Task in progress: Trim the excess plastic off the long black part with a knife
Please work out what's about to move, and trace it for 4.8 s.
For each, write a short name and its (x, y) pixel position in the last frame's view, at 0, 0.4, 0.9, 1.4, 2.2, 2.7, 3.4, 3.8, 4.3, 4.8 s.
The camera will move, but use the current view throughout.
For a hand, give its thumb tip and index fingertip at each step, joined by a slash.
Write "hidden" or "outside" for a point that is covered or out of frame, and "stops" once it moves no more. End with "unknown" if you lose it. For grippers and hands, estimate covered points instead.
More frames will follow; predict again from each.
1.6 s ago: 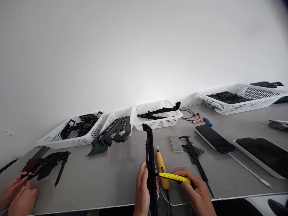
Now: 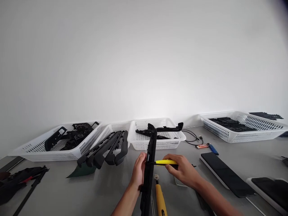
long black plastic trim part: (149, 173) (151, 168) (153, 172) (153, 175) (150, 177) (152, 180) (154, 185) (153, 185) (154, 180) (157, 175)
yellow and black utility knife: (167, 163) (168, 161) (171, 164) (172, 162) (173, 160) (173, 158) (174, 157) (175, 156) (173, 159) (172, 158)
left hand: (146, 154)/(147, 161) (146, 147)/(155, 158) (149, 150)/(152, 162) (149, 150)/(154, 166) (152, 151)/(156, 166) (153, 150)/(158, 167) (155, 154)/(154, 165) (155, 155)/(154, 166) (154, 151)/(154, 166) (152, 151)/(159, 165)
right hand: (166, 166)/(164, 168) (166, 161)/(168, 166) (168, 163)/(169, 167) (169, 161)/(170, 165) (170, 159)/(172, 164) (171, 158)/(173, 163) (172, 157)/(173, 161) (172, 156)/(173, 159) (171, 160)/(171, 163) (170, 158)/(170, 161)

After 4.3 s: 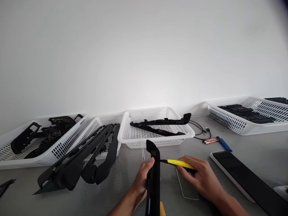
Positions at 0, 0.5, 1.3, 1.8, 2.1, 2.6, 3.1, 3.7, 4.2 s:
long black plastic trim part: (153, 202) (157, 192) (160, 190) (160, 186) (160, 187) (159, 192) (157, 182) (156, 175) (154, 172)
yellow and black utility knife: (179, 164) (177, 162) (178, 163) (177, 170) (178, 167) (179, 160) (178, 164) (180, 164) (179, 168)
left hand: (153, 155)/(152, 175) (151, 156)/(160, 174) (151, 157)/(162, 171) (150, 156)/(155, 172) (149, 156)/(156, 169) (153, 158)/(158, 176) (151, 157)/(158, 172) (152, 155)/(157, 167) (149, 154)/(151, 161)

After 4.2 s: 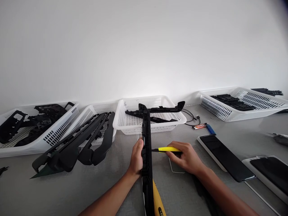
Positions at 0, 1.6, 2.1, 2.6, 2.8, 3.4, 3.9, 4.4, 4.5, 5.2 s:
long black plastic trim part: (147, 154) (147, 140) (147, 137) (146, 134) (146, 133) (147, 134) (147, 133) (147, 133) (145, 130) (143, 128)
yellow and black utility knife: (169, 149) (167, 150) (167, 149) (168, 148) (169, 146) (169, 146) (168, 146) (167, 143) (166, 142) (170, 143)
left hand: (142, 139)/(144, 146) (143, 139)/(150, 149) unknown
right hand: (166, 151)/(167, 154) (164, 151)/(166, 155) (165, 152)/(165, 154) (166, 149)/(166, 152) (166, 148)/(166, 150) (166, 148)/(165, 148) (165, 148)/(163, 148) (166, 146)/(161, 138) (165, 147)/(160, 140) (165, 146)/(168, 148)

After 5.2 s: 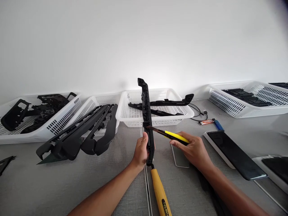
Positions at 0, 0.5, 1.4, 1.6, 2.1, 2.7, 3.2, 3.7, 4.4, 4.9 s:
long black plastic trim part: (147, 119) (146, 118) (143, 118) (142, 118) (143, 119) (144, 119) (145, 119) (151, 122) stops
yellow and black utility knife: (176, 137) (175, 140) (175, 144) (176, 145) (176, 149) (176, 144) (178, 139) (180, 136) (176, 136) (179, 136)
right hand: (170, 139)/(173, 141) (170, 143)/(171, 143) (170, 147)/(182, 153) (172, 149)/(184, 154) (171, 153)/(184, 156) (171, 147)/(186, 153) (173, 142)/(184, 149) (175, 138)/(183, 145) (173, 138)/(171, 135) (176, 137)/(173, 136)

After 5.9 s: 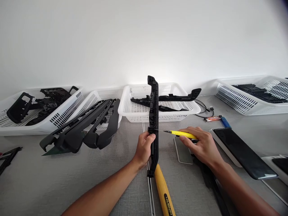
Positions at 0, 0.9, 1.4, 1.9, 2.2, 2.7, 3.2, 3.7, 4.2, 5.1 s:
long black plastic trim part: (154, 122) (154, 123) (154, 126) (155, 133) (155, 137) (154, 144) (155, 144) (155, 146) (155, 146) (153, 148)
yellow and black utility knife: (182, 134) (181, 135) (183, 132) (181, 134) (181, 134) (181, 135) (178, 136) (175, 140) (178, 139) (179, 135)
left hand: (154, 134)/(151, 142) (156, 135)/(152, 142) (157, 133)/(154, 142) (151, 128)/(156, 131) (155, 132)/(155, 132) (152, 132)/(152, 139) (155, 132)/(151, 141) (153, 131)/(152, 139) stops
right hand: (179, 135)/(176, 135) (178, 136)/(175, 136) (180, 132)/(179, 136) (178, 133)/(179, 139) (178, 133)/(178, 138) (178, 133)/(178, 138) (176, 135)/(176, 138) (172, 141)/(175, 145) (173, 139)/(177, 146) (175, 137)/(178, 144)

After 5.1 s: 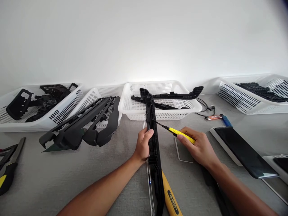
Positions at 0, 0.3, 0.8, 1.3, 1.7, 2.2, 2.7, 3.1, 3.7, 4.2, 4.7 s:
long black plastic trim part: (154, 146) (154, 148) (155, 154) (157, 156) (157, 156) (156, 157) (156, 158) (156, 159) (154, 168) stops
yellow and black utility knife: (180, 134) (180, 133) (178, 136) (179, 138) (179, 140) (180, 134) (182, 131) (184, 131) (181, 134) stops
left hand: (153, 129)/(153, 139) (151, 127)/(153, 140) (151, 127)/(151, 139) (156, 129)/(148, 141) (156, 129)/(149, 141) (157, 132)/(152, 144) (158, 133)/(151, 144) (158, 132)/(151, 144) (150, 124)/(156, 135) (149, 125)/(155, 136) (148, 124)/(154, 136)
right hand: (176, 135)/(179, 142) (177, 134)/(180, 141) (175, 136)/(178, 142) (175, 140)/(178, 146) (175, 140)/(178, 146) (177, 135)/(180, 143) (179, 132)/(181, 139) (181, 131)/(186, 141) (178, 134)/(182, 142) stops

